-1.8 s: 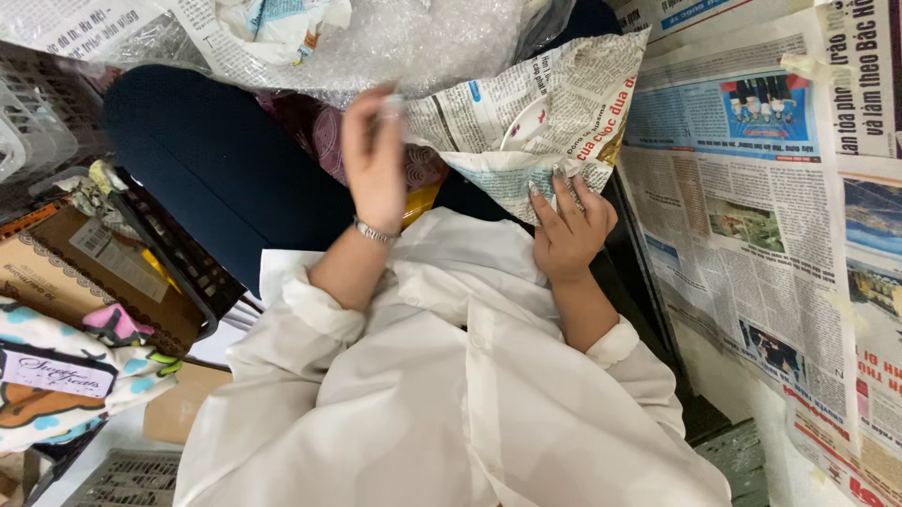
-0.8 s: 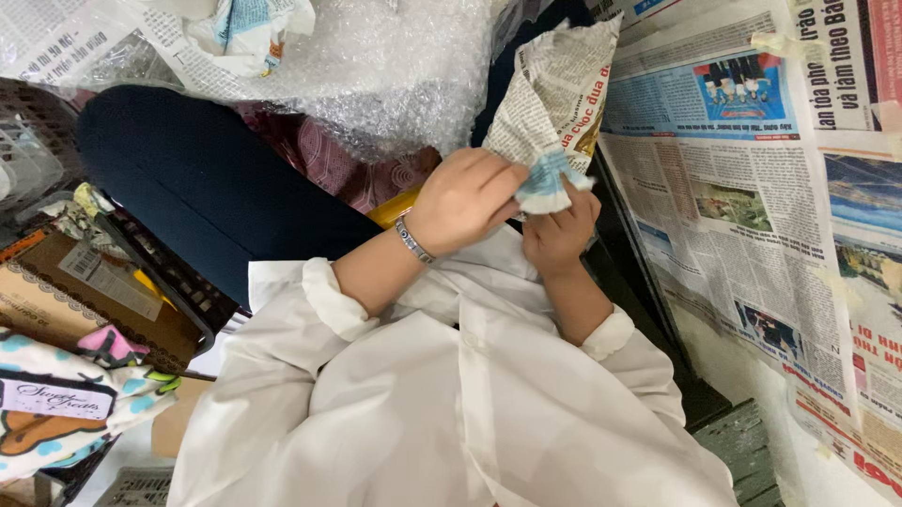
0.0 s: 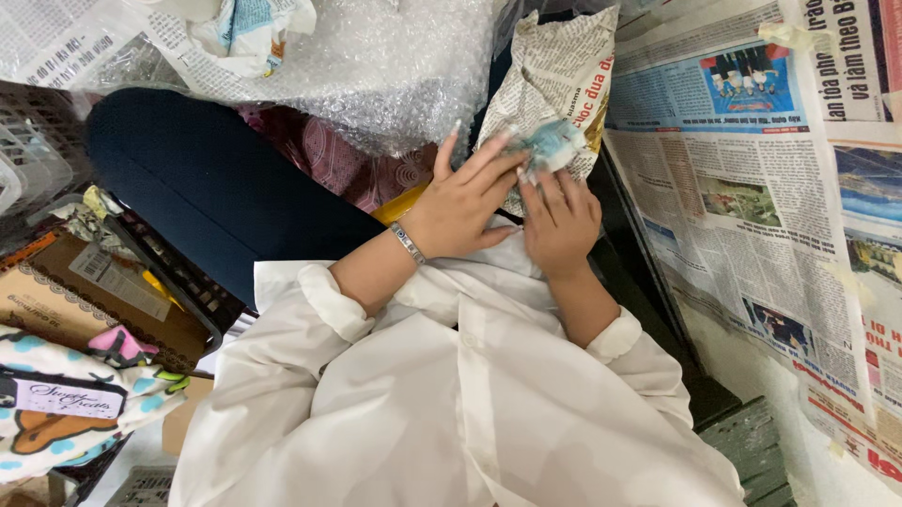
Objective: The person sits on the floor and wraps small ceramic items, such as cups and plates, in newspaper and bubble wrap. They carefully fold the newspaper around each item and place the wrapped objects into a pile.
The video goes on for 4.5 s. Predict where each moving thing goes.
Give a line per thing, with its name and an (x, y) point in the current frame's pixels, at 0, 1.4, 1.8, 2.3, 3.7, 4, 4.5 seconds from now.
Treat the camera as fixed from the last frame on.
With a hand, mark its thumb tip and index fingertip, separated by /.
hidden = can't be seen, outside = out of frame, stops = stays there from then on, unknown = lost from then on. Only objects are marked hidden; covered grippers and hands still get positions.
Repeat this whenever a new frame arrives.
small plate in newspaper wrapping: (547, 115) (564, 42) (533, 129) (529, 147) (529, 144) (533, 146) (535, 154)
left hand: (509, 233)/(520, 166) (579, 135)/(607, 64) (562, 71)/outside (550, 106)/(548, 67) (486, 164)/(514, 131) (489, 169)/(504, 142) (490, 175)/(514, 141)
right hand: (533, 200)/(529, 183) (525, 200)/(520, 186) (515, 203)/(508, 195) (512, 210)/(505, 205) (512, 220)/(514, 180) (504, 232)/(516, 160) (515, 246)/(519, 168)

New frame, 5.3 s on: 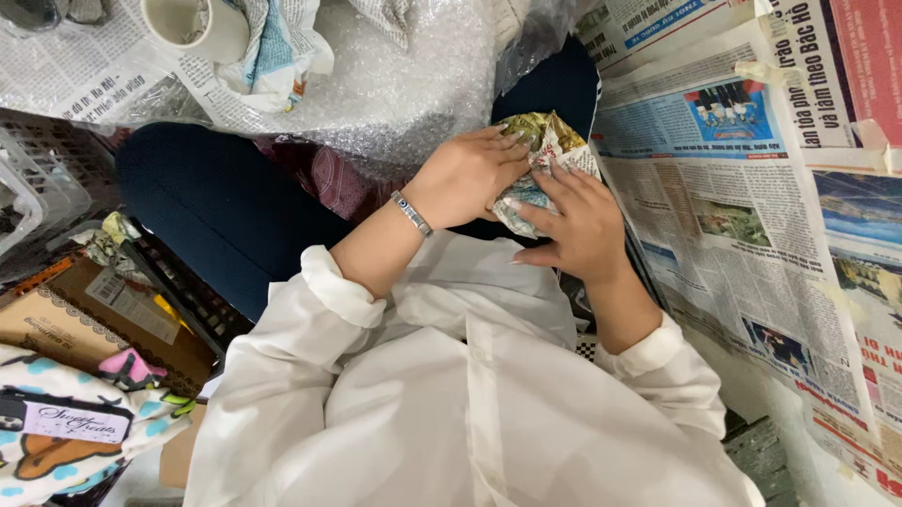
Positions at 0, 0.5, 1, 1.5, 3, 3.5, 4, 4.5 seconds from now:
small plate in newspaper wrapping: (544, 166) (553, 163) (562, 174) (399, 164) (318, 81) outside outside outside
left hand: (497, 210)/(524, 161) (532, 210)/(537, 140) (528, 172)/(538, 136) (331, 128)/(352, 155) (258, 38)/(266, 44) (112, 43)/(128, 3) (142, 25)/(128, 10) (226, 32)/outside
right hand: (515, 243)/(520, 201) (530, 220)/(542, 192) (585, 181)/(587, 169) (426, 113)/(415, 97) (331, 73)/(326, 57) outside outside outside

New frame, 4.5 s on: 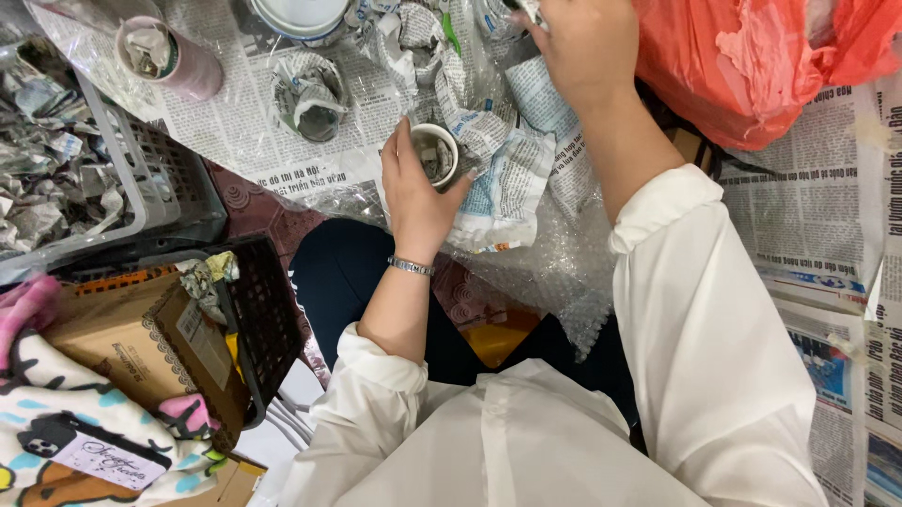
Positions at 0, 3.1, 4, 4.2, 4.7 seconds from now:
white ceramic cup: (431, 156) (437, 150) (507, 182) (496, 186) (440, 154)
crumpled newspaper wad: (431, 158) (431, 158) (514, 170) (501, 144) (537, 177)
left hand: (468, 175)/(401, 118) (467, 164)/(405, 109) (512, 209)/(514, 152) (506, 198)/(469, 135) (494, 188)/(448, 140)

